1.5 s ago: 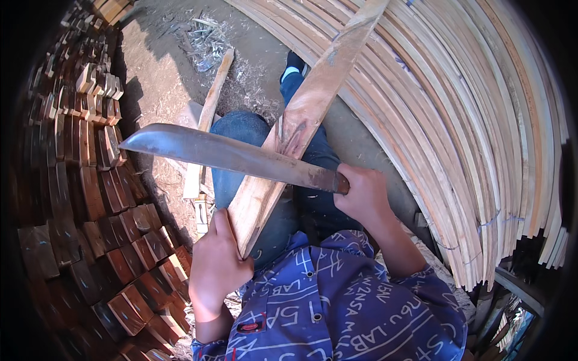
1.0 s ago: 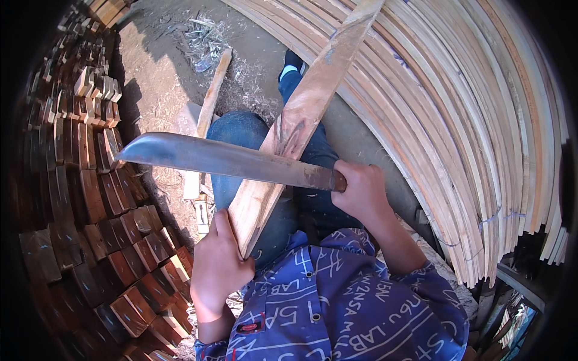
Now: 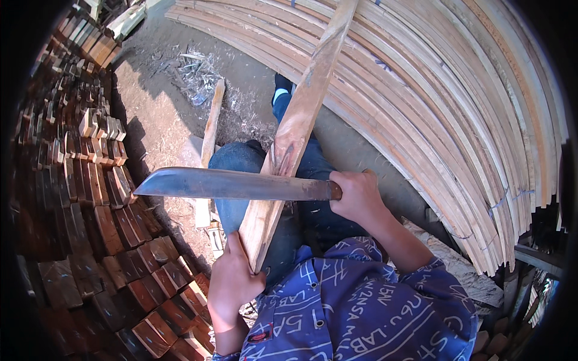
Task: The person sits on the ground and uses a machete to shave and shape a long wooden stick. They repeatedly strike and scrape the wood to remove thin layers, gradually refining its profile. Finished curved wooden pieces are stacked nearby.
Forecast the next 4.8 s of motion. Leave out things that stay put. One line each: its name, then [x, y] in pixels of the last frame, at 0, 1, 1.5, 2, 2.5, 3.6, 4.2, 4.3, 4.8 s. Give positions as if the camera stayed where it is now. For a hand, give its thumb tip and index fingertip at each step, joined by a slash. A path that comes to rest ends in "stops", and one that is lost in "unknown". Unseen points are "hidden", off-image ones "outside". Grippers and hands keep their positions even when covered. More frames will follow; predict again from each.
machete with wooden handle: [257, 186] [266, 195] [271, 124] [274, 128] [270, 126] [236, 167] [373, 86] [352, 92] [250, 145]
long wooden plank with dark knot: [292, 140] [288, 143] [271, 145] [269, 149] [267, 151] [276, 133] [270, 131] [268, 136] [272, 132]
left hand: [258, 271]/[235, 237] [258, 269]/[237, 235] [241, 266]/[218, 234] [243, 260]/[217, 226] [243, 259]/[217, 225] [243, 259]/[218, 225] [234, 264]/[210, 228] [235, 265]/[209, 229] [245, 253]/[214, 228]
right hand: [336, 195]/[338, 187] [344, 199]/[342, 188] [349, 164]/[350, 157] [323, 190]/[329, 185] [328, 175]/[332, 169] [309, 188]/[316, 183] [373, 145]/[378, 153] [353, 155]/[360, 164] [301, 189]/[307, 187]

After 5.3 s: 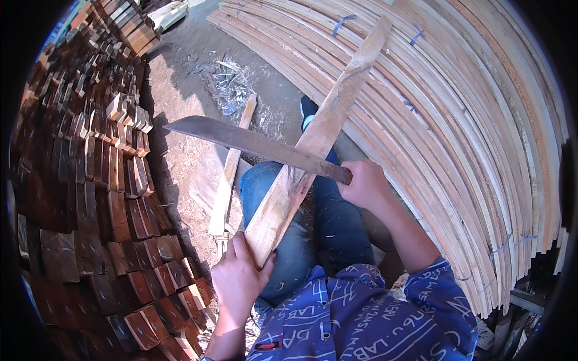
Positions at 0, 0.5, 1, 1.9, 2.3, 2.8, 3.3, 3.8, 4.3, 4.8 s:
machete with wooden handle: [271, 150] [301, 135] [348, 100] [325, 109] [343, 139] [245, 215] [254, 200] [297, 154] [319, 139] [345, 134]
long wooden plank with dark knot: [307, 150] [316, 157] [319, 161] [312, 169] [314, 165] [314, 163] [318, 163] [324, 150] [309, 174] [316, 165]
left hand: [270, 256]/[239, 235] [281, 252]/[246, 228] [276, 257]/[245, 231] [259, 282]/[237, 245] [256, 287]/[239, 256] [253, 287]/[237, 255] [261, 284]/[238, 260] [255, 284]/[242, 256] [258, 287]/[241, 255] [259, 288]/[243, 262]
right hand: [341, 182]/[342, 176] [367, 161]/[370, 158] [386, 146]/[395, 152] [343, 172]/[352, 180] [341, 220]/[349, 227] [326, 230]/[332, 228] [319, 241]/[326, 239] [328, 228]/[338, 228] [343, 223]/[348, 217] [351, 219]/[353, 211]

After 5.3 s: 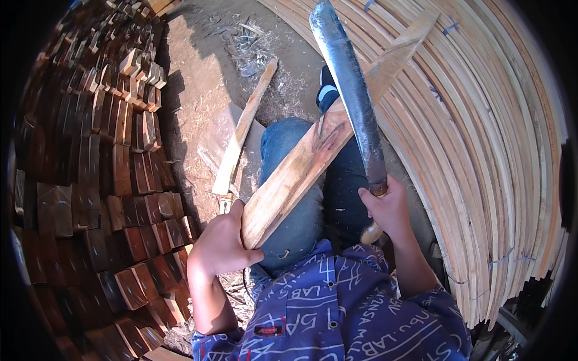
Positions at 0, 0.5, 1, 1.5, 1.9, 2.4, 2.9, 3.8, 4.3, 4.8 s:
machete with wooden handle: [359, 104] [349, 106] [360, 105] [349, 109] [326, 115] [358, 106] [364, 112] [354, 117] [333, 131] [336, 127]
long wooden plank with dark knot: [334, 128] [330, 133] [335, 130] [331, 135] [317, 148] [332, 133] [335, 133] [332, 138] [346, 119] [347, 116]
left hand: [257, 251]/[241, 222] [257, 251]/[242, 223] [258, 252]/[243, 223] [256, 251]/[243, 218] [258, 250]/[250, 215] [263, 250]/[252, 218] [267, 250]/[253, 221] [266, 249]/[255, 215] [270, 250]/[253, 219] [272, 250]/[255, 220]
right hand: [361, 192]/[366, 188] [360, 191]/[364, 183] [359, 192]/[363, 185] [357, 194]/[361, 187] [353, 199]/[356, 190] [361, 196]/[365, 189] [366, 195]/[372, 190] [370, 199]/[377, 195] [360, 208]/[365, 203] [357, 208]/[363, 204]

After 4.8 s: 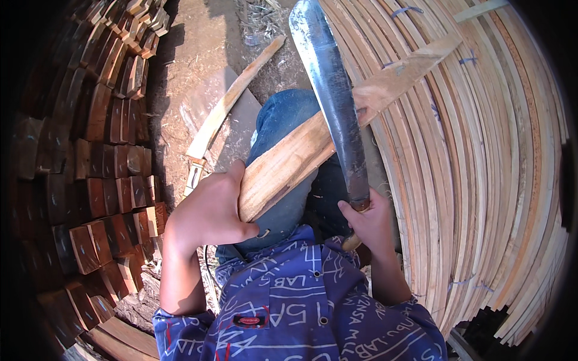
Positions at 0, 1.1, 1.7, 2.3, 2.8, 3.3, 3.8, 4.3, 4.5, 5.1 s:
machete with wooden handle: [340, 113] [316, 120] [322, 118] [350, 110] [336, 90] [312, 81] [273, 115] [218, 212] [224, 202] [244, 180]
long wooden plank with dark knot: [364, 103] [354, 108] [353, 104] [325, 111] [309, 108] [340, 82] [296, 103] [280, 180] [275, 193] [254, 166]
left hand: [251, 228]/[237, 190] [246, 229]/[237, 187] [239, 224]/[232, 183] [226, 212]/[228, 170] [225, 203]/[221, 163] [222, 190]/[217, 153] [203, 194]/[197, 165] [209, 276]/[204, 249] [218, 297]/[210, 273] [235, 286]/[228, 271]
right hand: [343, 200]/[350, 197] [335, 213]/[342, 202] [338, 207]/[345, 192] [339, 206]/[345, 195] [334, 184]/[340, 175] [330, 167]/[336, 160] [317, 183]/[327, 175] [277, 240]/[280, 226] [281, 232]/[282, 217] [289, 228]/[295, 216]

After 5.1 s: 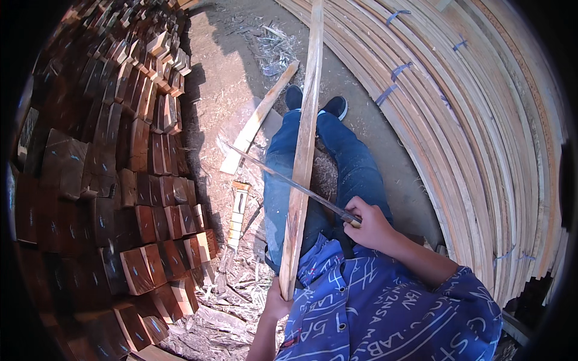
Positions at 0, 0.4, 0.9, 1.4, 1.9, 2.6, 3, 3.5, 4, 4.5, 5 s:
machete with wooden handle: [300, 188] [299, 195] [319, 190] [306, 209] [329, 151] [387, 108] [360, 113] [348, 107] [278, 152] [285, 187] [359, 105]
long wooden plank with dark knot: [301, 180] [318, 187] [327, 185] [326, 184] [315, 187] [334, 172] [313, 149] [302, 141] [311, 138] [314, 141] [303, 143]
left hand: [295, 296]/[286, 282] [293, 290]/[283, 276] [294, 277]/[282, 260] [292, 272]/[280, 254] [283, 281]/[267, 263] [295, 286]/[275, 260] [261, 276]/[239, 240] [246, 261]/[235, 223] [270, 252]/[246, 228] [285, 257]/[260, 239] [273, 260]/[247, 240]
right hand: [346, 224]/[350, 212] [346, 227]/[348, 216] [358, 229]/[362, 217] [360, 208]/[363, 202] [363, 191]/[374, 190] [392, 148]/[397, 153] [374, 160]/[384, 166] [366, 159]/[375, 163] [333, 206]/[343, 202] [359, 188]/[365, 182] [401, 157]/[406, 157]

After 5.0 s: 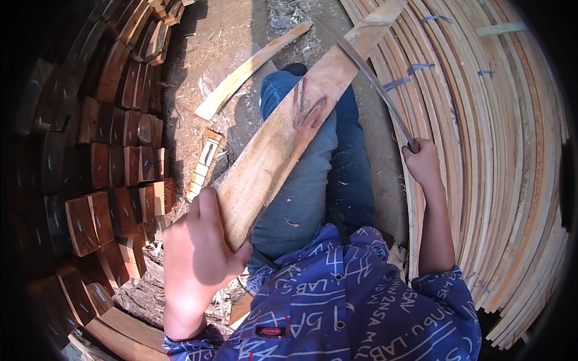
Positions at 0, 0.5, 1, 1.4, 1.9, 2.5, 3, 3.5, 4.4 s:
machete with wooden handle: [376, 83] [349, 80] [299, 104] [316, 92] [335, 83] [381, 88] [331, 82] [261, 86] [253, 94]
long wooden plank with dark knot: [313, 101] [297, 103] [267, 108] [257, 103] [250, 98] [283, 29] [299, 67] [309, 92] [309, 88]
left hand: [241, 239]/[212, 209] [220, 251]/[205, 208] [200, 276]/[194, 230] [195, 253]/[195, 226] [172, 232]/[169, 192] [207, 87]/[201, 53] [197, 229]/[206, 113] [282, 287]/[242, 237] [270, 231]/[249, 208]
right hand: [403, 153]/[407, 154] [371, 155]/[379, 160] [352, 163]/[359, 165] [355, 160]/[365, 163] [366, 157]/[369, 160] [389, 166]/[393, 169] [344, 167]/[358, 173] [316, 158]/[324, 162] [326, 152]/[331, 155]

